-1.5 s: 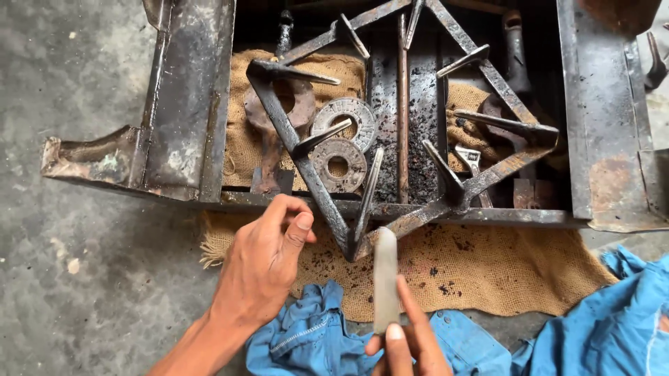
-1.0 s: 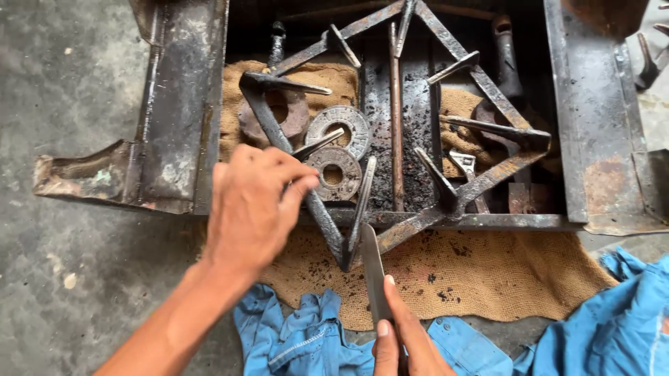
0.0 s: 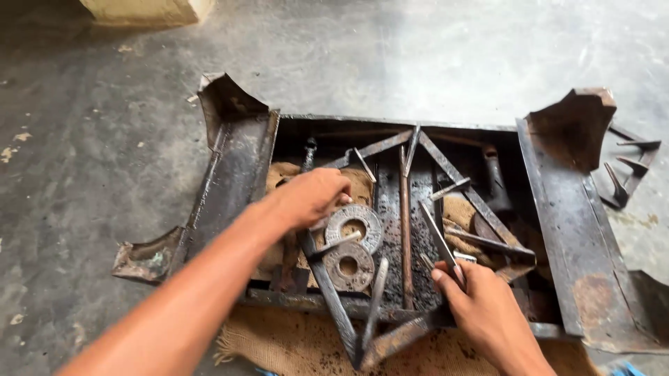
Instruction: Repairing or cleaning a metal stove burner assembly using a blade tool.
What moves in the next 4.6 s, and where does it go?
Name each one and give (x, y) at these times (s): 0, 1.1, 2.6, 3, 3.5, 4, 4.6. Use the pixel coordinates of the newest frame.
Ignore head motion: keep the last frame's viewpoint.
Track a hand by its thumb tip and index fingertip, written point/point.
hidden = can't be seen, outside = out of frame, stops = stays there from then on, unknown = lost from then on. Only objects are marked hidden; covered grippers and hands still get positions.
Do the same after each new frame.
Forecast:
knife with wooden handle: (443, 249) (435, 147) (404, 309) (391, 296) (408, 310) (427, 319) (440, 293)
square metal pan support grate with prongs: (402, 240) (363, 211) (367, 239) (358, 221) (364, 229) (366, 244) (361, 240)
left hand: (343, 200)/(336, 202) (315, 234)/(316, 233) (336, 238)/(336, 239) (330, 236)/(328, 230) (330, 234)/(325, 228) (334, 227)/(334, 231) (321, 237)/(320, 240)
right hand: (437, 273)/(444, 274) (439, 182)/(436, 180) (406, 329)/(408, 305) (402, 314)/(404, 289) (402, 337)/(415, 292) (439, 338)/(433, 306) (416, 331)/(417, 305)

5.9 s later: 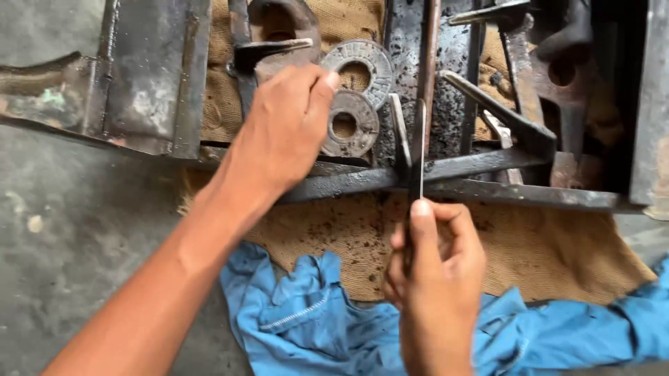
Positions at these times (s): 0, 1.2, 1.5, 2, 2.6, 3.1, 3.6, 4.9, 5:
knife with wooden handle: (417, 178) (553, 171) (462, 183) (598, 140) (437, 162) (436, 165) (494, 176) (583, 134) (450, 163)
square metal pan support grate with prongs: (382, 69) (376, 54) (373, 54) (377, 53) (371, 57) (370, 62) (370, 60) (377, 62) (368, 62)
left hand: (326, 67)/(314, 94) (316, 60)/(308, 86) (314, 60)/(303, 86) (312, 58)/(300, 98) (314, 58)/(301, 93) (314, 61)/(301, 95) (310, 60)/(300, 94) (313, 62)/(294, 103) (313, 64)/(298, 100)
right hand: (442, 202)/(436, 209) (496, 240)/(467, 230) (479, 223)/(462, 225) (489, 208)/(480, 205) (465, 207)/(465, 202) (461, 212)/(458, 218) (493, 231)/(493, 212) (510, 215)/(504, 206) (495, 214)/(489, 208)

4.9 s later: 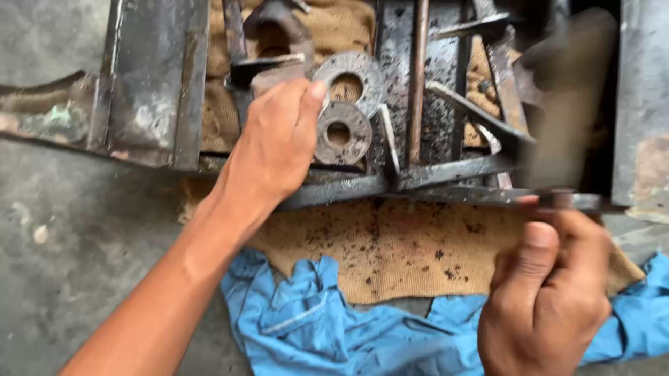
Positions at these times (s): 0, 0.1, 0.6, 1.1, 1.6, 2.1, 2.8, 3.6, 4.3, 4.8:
knife with wooden handle: (565, 141) (444, 169) (512, 161) (523, 136) (521, 134) (546, 156) (516, 190) (523, 169) (452, 178) (428, 176)
square metal pan support grate with prongs: (374, 78) (366, 78) (373, 73) (376, 74) (372, 75) (371, 74) (367, 71) (376, 69) (368, 87) (362, 69)
left hand: (316, 80)/(299, 117) (316, 81)/(303, 113) (316, 80)/(305, 109) (317, 81)/(302, 113) (317, 80)/(306, 110) (314, 82)/(299, 114) (314, 83)/(302, 112) (316, 82)/(302, 117) (317, 88)/(303, 114) (322, 92)/(309, 98)
right hand: (500, 216)/(496, 208) (487, 216)/(482, 210) (493, 211)/(485, 214) (482, 208)/(488, 202) (476, 208)/(486, 198) (506, 227)/(513, 213) (507, 257)/(506, 243) (499, 237)/(499, 219) (451, 207)/(465, 160) (435, 212)/(450, 165)

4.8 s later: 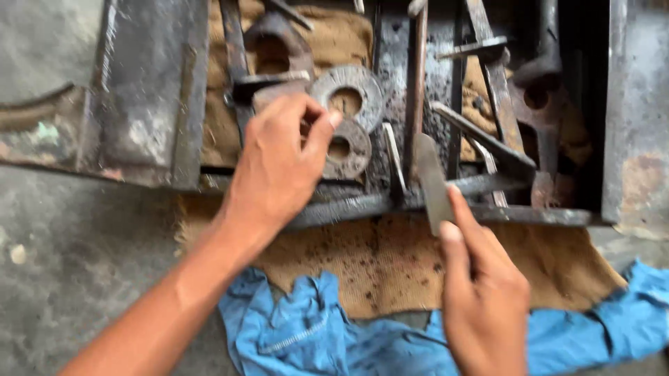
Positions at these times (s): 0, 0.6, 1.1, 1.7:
knife with wooden handle: (436, 198) (462, 213) (511, 226) (518, 187)
square metal pan support grate with prongs: (374, 94) (372, 90) (378, 91) (379, 132)
right hand: (444, 234)/(457, 189) (519, 250)/(457, 214) (595, 298)/(480, 234) (509, 239)/(533, 196)

